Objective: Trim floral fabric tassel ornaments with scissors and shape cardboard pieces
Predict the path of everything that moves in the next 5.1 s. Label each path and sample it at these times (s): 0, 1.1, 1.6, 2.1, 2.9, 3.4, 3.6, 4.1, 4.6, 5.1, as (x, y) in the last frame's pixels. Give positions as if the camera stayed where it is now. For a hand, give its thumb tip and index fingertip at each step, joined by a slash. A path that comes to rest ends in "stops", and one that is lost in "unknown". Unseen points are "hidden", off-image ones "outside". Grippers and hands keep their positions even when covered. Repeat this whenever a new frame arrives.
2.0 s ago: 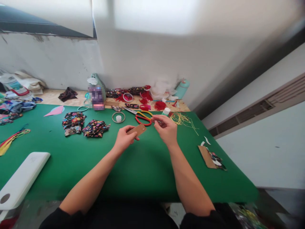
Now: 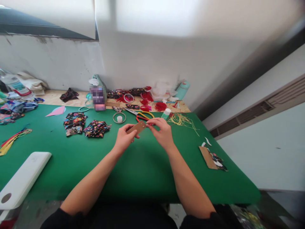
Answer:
right hand: (147, 124)/(146, 124) (144, 125)/(144, 127) (154, 120)/(151, 118) (152, 122)/(150, 121) (151, 121)/(150, 120) (148, 123)/(149, 121) (147, 124)/(149, 122) (148, 124)/(147, 125) (145, 126)/(142, 127) (146, 126)/(142, 127)

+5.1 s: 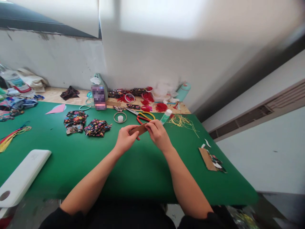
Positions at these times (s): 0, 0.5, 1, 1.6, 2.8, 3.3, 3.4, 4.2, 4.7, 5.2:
small brown cardboard strip: (139, 129) (138, 130) (137, 129) (139, 129) (138, 129) (139, 130) (139, 130) (129, 123) (133, 124) (135, 126)
left hand: (139, 132)/(141, 127) (139, 132)/(140, 127) (137, 130)/(139, 125) (139, 132)/(141, 127) (140, 130)/(140, 126) (139, 131)/(141, 127) (139, 132)/(141, 127) (131, 124)/(130, 119) (134, 125)/(133, 120) (138, 127)/(137, 123)
right hand: (147, 126)/(143, 127) (148, 126)/(144, 129) (147, 127)/(144, 126) (147, 126)/(144, 126) (150, 126)/(147, 125) (147, 126)/(143, 126) (147, 126)/(144, 127) (149, 127)/(146, 126) (153, 123)/(155, 122) (158, 123)/(157, 122)

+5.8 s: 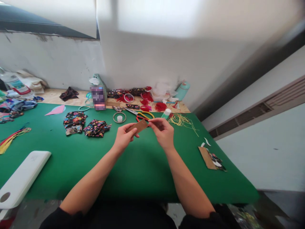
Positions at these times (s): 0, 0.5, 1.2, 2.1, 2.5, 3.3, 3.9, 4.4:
small brown cardboard strip: (138, 127) (138, 130) (132, 123) (138, 129) stops
left hand: (139, 128)/(138, 124) (140, 131)/(141, 126) (134, 124)/(132, 119) (140, 131)/(141, 126) stops
right hand: (150, 123)/(151, 122) (146, 125)/(143, 125) (146, 126)/(143, 126) (149, 124)/(145, 122) stops

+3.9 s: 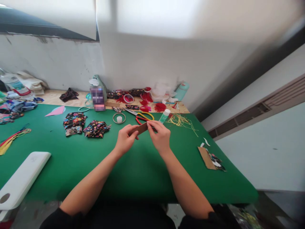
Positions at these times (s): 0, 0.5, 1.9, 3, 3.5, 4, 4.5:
right hand: (148, 124)/(145, 123) (148, 125)/(144, 124) (150, 124)/(145, 126) (148, 124)/(150, 127) (149, 123)/(151, 125) (149, 123)/(151, 125) (147, 125)/(147, 126)

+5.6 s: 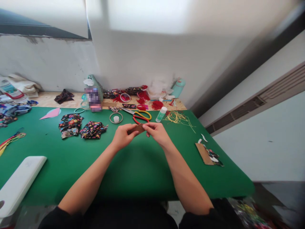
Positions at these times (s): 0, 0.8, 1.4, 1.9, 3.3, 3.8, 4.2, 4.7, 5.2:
small brown cardboard strip: (136, 129) (132, 122) (128, 122) (130, 123) stops
left hand: (139, 132)/(140, 129) (135, 124)/(135, 121) (136, 126)/(134, 126) (137, 128)/(136, 128) (137, 128)/(137, 129) (137, 128)/(136, 133) (137, 129)/(136, 133) (136, 127)/(136, 130) (137, 128)/(137, 130)
right hand: (142, 126)/(141, 128) (143, 122)/(142, 123) (142, 124)/(141, 124) (142, 124)/(141, 126) (142, 124)/(141, 124) (142, 123)/(142, 125) (149, 119)/(148, 120) (143, 124)/(141, 123) (142, 124)/(141, 125)

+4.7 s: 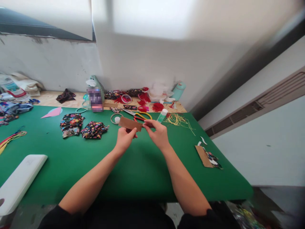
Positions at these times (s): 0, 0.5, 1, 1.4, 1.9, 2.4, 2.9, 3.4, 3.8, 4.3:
right hand: (145, 125)/(142, 124) (144, 125)/(142, 127) (150, 122)/(149, 123) (145, 126)/(144, 127) (143, 126)/(141, 127) (143, 126)/(140, 128) (152, 120)/(149, 122) (143, 127)/(141, 128) (143, 125)/(142, 127) (150, 121)/(147, 123)

